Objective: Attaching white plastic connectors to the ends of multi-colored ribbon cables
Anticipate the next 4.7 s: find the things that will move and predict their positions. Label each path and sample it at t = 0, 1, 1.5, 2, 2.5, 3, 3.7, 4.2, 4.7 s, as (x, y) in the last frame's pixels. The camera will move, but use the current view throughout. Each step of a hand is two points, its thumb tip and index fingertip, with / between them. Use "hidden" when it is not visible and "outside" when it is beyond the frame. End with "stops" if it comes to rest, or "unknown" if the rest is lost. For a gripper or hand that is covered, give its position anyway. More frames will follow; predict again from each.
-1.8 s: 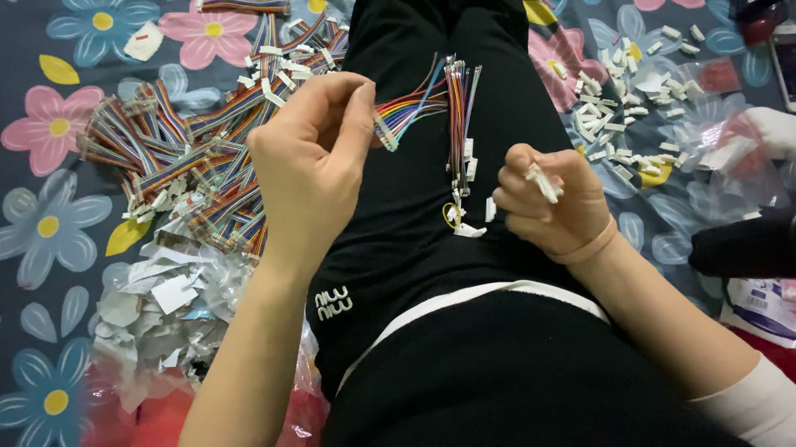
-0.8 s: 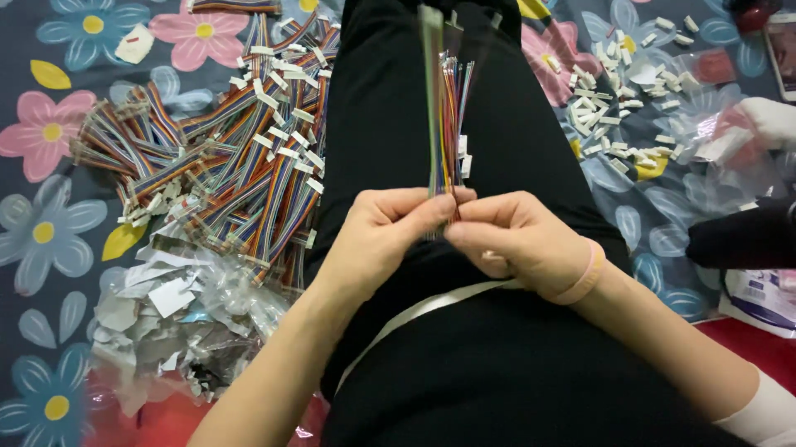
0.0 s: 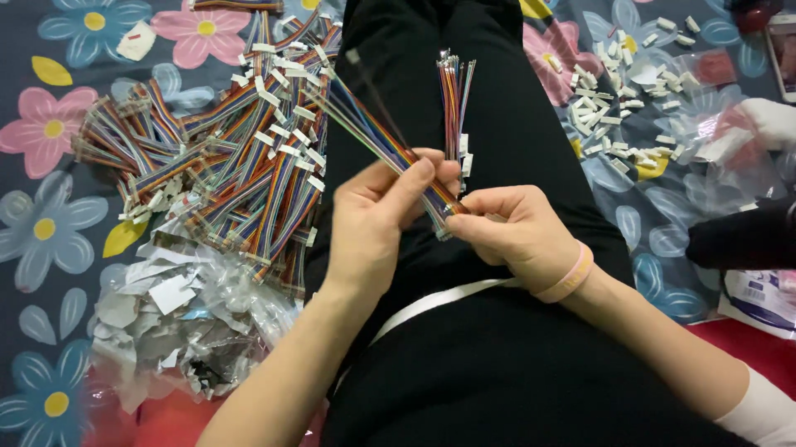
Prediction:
rainbow ribbon cable: (388, 151) (388, 151) (351, 191) (399, 273) (400, 230) (439, 200) (405, 170) (395, 144) (379, 154)
left hand: (430, 163)/(439, 153) (383, 117)/(404, 115) (356, 94)/(380, 106) (454, 227)/(456, 242) (421, 174)/(437, 175) (446, 163)/(477, 131) (403, 131)/(420, 117) (417, 157)/(432, 151) (349, 71)/(374, 67)
right hand: (450, 226)/(446, 230) (443, 225)/(438, 234) (433, 226)/(408, 221) (462, 186)/(434, 203) (455, 202)/(424, 221) (440, 198)/(444, 215) (407, 228)/(414, 236) (423, 233)/(426, 242) (413, 246)/(405, 248)

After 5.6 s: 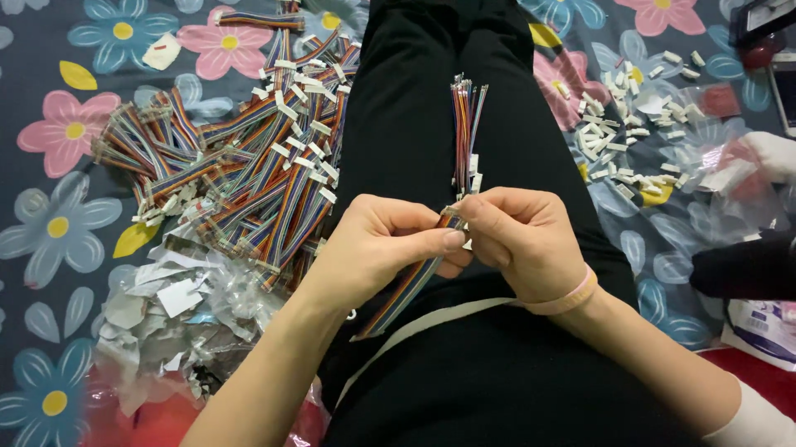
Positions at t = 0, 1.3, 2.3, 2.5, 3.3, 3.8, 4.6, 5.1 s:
rainbow ribbon cable: (410, 276) (407, 276) (394, 279) (398, 283) (389, 281) (382, 282) (378, 280) (373, 282)
white plastic connector: hidden hidden hidden (471, 245) (439, 247) (452, 248) (450, 251) (446, 254)
handful of white connectors: hidden hidden (491, 250) (495, 250) (498, 270) (505, 262) (505, 262) (497, 264)
left hand: (460, 240)/(468, 244) (454, 238)/(464, 249) (439, 256)/(452, 255) (445, 260)/(459, 260) (444, 277)/(456, 277) (435, 274)/(442, 277) (432, 271)/(437, 279) (430, 269)/(435, 277)
right hand: (469, 202)/(453, 218) (466, 202)/(433, 208) (454, 234)/(438, 214) (452, 226)/(437, 214) (451, 267)/(436, 251) (464, 251)/(445, 239) (463, 253)/(443, 243) (451, 256)/(436, 242)

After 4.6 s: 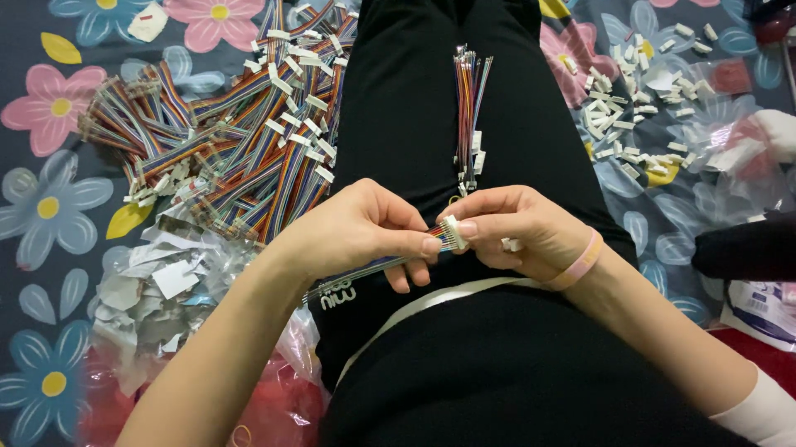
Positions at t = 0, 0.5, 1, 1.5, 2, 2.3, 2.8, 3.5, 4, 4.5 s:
rainbow ribbon cable: (379, 262) (375, 264) (381, 270) (387, 263) (396, 243) (399, 240) (343, 223) (255, 197) stops
rainbow ribbon cable: hidden hidden hidden hidden hidden hidden hidden (474, 116) (480, 133) (462, 116)
white plastic connector: (454, 232) (450, 235) (446, 234) (446, 237) (449, 227) (445, 220) (387, 204) (306, 181) stops
handful of white connectors: (511, 243) (503, 246) (498, 227) (493, 231) (504, 239) (503, 237) (532, 213) (522, 207) (514, 210) (505, 213)
left hand: (436, 253)/(441, 261) (434, 250)/(439, 259) (441, 250)/(440, 261) (429, 246)/(431, 271) (431, 245)/(427, 263) (434, 231)/(431, 248) (319, 158)/(299, 111) (475, 166)/(458, 173) (461, 187)/(477, 175) (468, 195)/(477, 173)
right hand: (468, 234)/(447, 223) (455, 237)/(440, 223) (444, 236)/(441, 224) (438, 241)/(435, 229) (452, 228)/(449, 220) (448, 221)/(446, 211) (525, 146)/(495, 162) (502, 154)/(479, 162) (466, 201)/(463, 204) (458, 219)/(457, 219)

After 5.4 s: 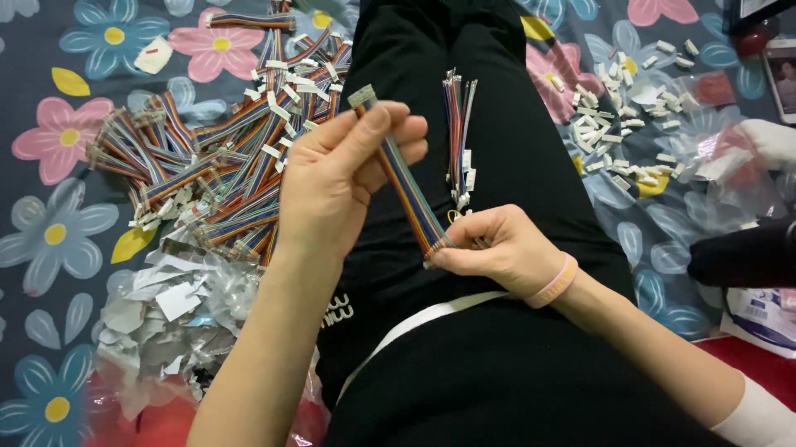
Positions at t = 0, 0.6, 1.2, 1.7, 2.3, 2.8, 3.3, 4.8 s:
rainbow ribbon cable: (400, 178) (409, 258) (406, 262) (409, 263) (419, 269) (418, 248) (404, 279) (383, 275)
white plastic connector: hidden hidden hidden hidden hidden hidden (444, 208) (436, 240)
handful of white connectors: (480, 242) hidden hidden hidden hidden (513, 220) (477, 236) hidden
left hand: (382, 116)/(404, 112) (457, 218)/(458, 241) (454, 225)/(461, 241) (458, 229)/(464, 244) (468, 229)/(476, 246) (452, 205)/(462, 220) (449, 259)/(464, 257) (433, 264)/(443, 268)
right hand: (433, 259)/(433, 262) (471, 191)/(453, 198) (469, 193)/(447, 211) (465, 194)/(443, 206) (468, 196)/(457, 206) (485, 160)/(465, 185) (454, 206)/(433, 191) (442, 249)/(430, 238)

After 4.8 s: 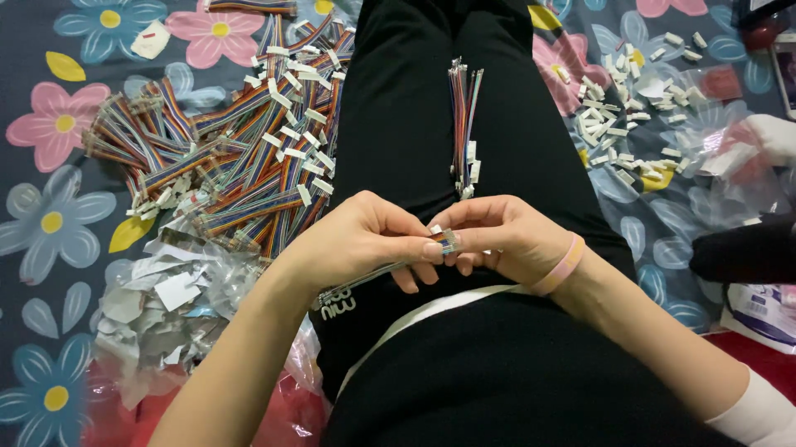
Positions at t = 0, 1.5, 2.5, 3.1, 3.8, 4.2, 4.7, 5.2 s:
rainbow ribbon cable: (386, 267) (371, 278) (391, 247) (396, 247) (265, 197) stops
rainbow ribbon cable: hidden hidden hidden hidden (462, 127) (474, 118) (432, 151) (401, 171)
white plastic connector: (439, 232) (439, 244) (448, 227) (443, 229) (304, 156) stops
handful of white connectors: hidden hidden hidden hidden (531, 201) (512, 228) hidden hidden
left hand: (439, 257)/(449, 261) (431, 263)/(431, 272) (432, 243)/(429, 258) (435, 241)/(429, 258) (465, 168)/(449, 173) (459, 189)/(454, 180) (457, 172)/(468, 165) (371, 91)/(391, 87)
right hand: (447, 242)/(434, 231) (442, 245)/(438, 234) (448, 225)/(446, 216) (442, 229)/(440, 220) (511, 153)/(501, 154) (465, 191)/(457, 195) (444, 242)/(448, 244) (430, 249)/(424, 251)

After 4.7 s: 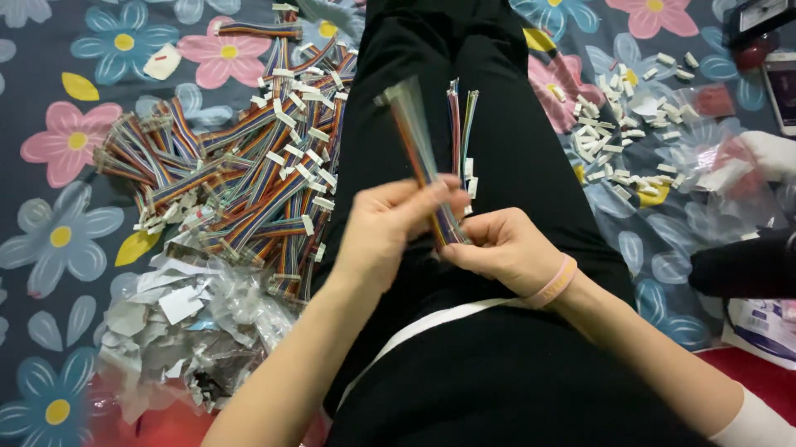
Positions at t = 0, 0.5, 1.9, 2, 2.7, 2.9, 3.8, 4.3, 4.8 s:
rainbow ribbon cable: (425, 168) (395, 187) (406, 270) (405, 270) (405, 270) (405, 270) (427, 232) stops
left hand: (449, 188)/(460, 181) (366, 112)/(386, 108) (456, 222)/(470, 225) (450, 220)/(464, 222) (458, 229)/(470, 229) (455, 228)/(470, 228) (457, 223)/(467, 221) stops
right hand: (438, 255)/(442, 257) (424, 261)/(418, 264) (469, 197)/(452, 194) (463, 202)/(448, 195) (465, 209)/(460, 201) (463, 211)/(458, 203) (469, 194)/(457, 197) stops

